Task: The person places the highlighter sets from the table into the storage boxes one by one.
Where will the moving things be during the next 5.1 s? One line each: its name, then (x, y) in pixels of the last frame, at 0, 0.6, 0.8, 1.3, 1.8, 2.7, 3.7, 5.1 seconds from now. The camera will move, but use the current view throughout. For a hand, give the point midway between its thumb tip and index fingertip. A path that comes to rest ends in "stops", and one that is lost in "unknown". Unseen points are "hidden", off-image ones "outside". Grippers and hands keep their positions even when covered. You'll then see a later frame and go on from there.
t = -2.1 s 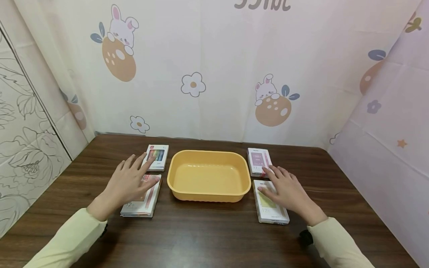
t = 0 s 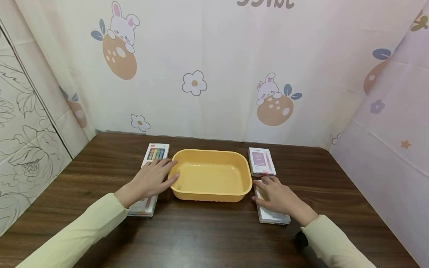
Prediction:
white highlighter box with yellow panel: (271, 203) (272, 203) (272, 203) (274, 198) (276, 188) (262, 173) (239, 167) (229, 176)
right hand: (260, 191) (261, 190) (261, 190) (262, 186) (265, 177) (250, 163) (226, 159) (219, 169)

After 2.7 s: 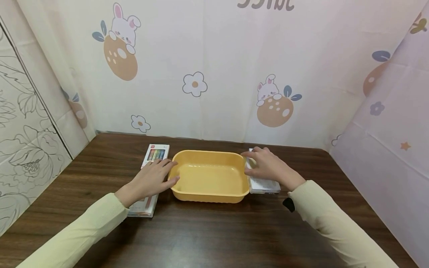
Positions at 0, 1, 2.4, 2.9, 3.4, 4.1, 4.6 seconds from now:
white highlighter box with yellow panel: (262, 174) (239, 168) (229, 177) stops
right hand: (250, 164) (226, 160) (219, 170) (218, 172) (217, 173) (217, 173) (220, 170)

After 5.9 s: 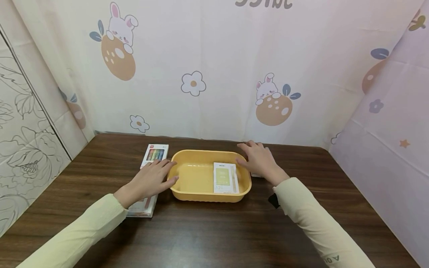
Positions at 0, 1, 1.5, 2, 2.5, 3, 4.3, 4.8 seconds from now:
white highlighter box with purple panel: (261, 162) (261, 162) (261, 162) (261, 162) (261, 162) (260, 159) (257, 155) (248, 158)
right hand: (243, 153) (261, 154) (259, 156) (258, 157) (258, 158) (258, 155) (255, 151) (244, 155)

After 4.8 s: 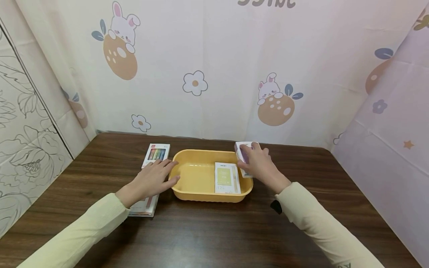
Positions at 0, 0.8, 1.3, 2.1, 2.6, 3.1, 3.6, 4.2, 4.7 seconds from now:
white highlighter box with purple panel: (250, 159) (232, 165) (230, 170) (230, 174) stops
right hand: (246, 155) (227, 164) (225, 168) (225, 170) (225, 171) (230, 164) (241, 156) (250, 157) (252, 159)

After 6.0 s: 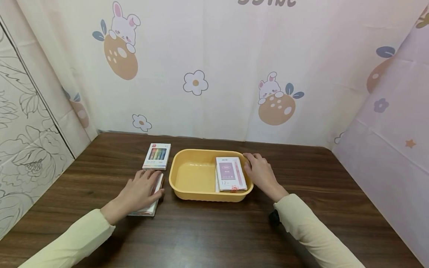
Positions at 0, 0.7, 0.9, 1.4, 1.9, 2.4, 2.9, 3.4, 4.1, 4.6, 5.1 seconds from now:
white highlighter box with orange panel: (144, 195) (144, 194) (144, 195) (144, 194) (143, 188) (143, 179) (153, 172) (169, 169) (191, 164) (193, 169) (194, 173)
left hand: (167, 182) (168, 182) (167, 182) (166, 181) (164, 176) (165, 167) (175, 160) (192, 158) (213, 153) (214, 158) (214, 163)

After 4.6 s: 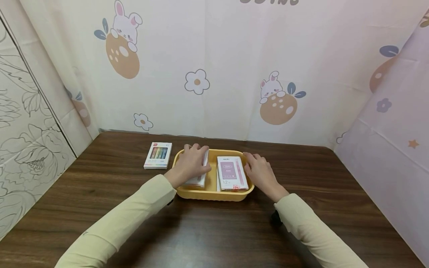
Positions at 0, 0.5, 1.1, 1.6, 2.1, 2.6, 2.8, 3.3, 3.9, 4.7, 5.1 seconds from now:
left hand: (215, 157) (216, 163) (215, 167) (215, 169) (216, 169) (216, 166) (216, 164) (210, 154) (190, 144) (173, 147) (173, 152)

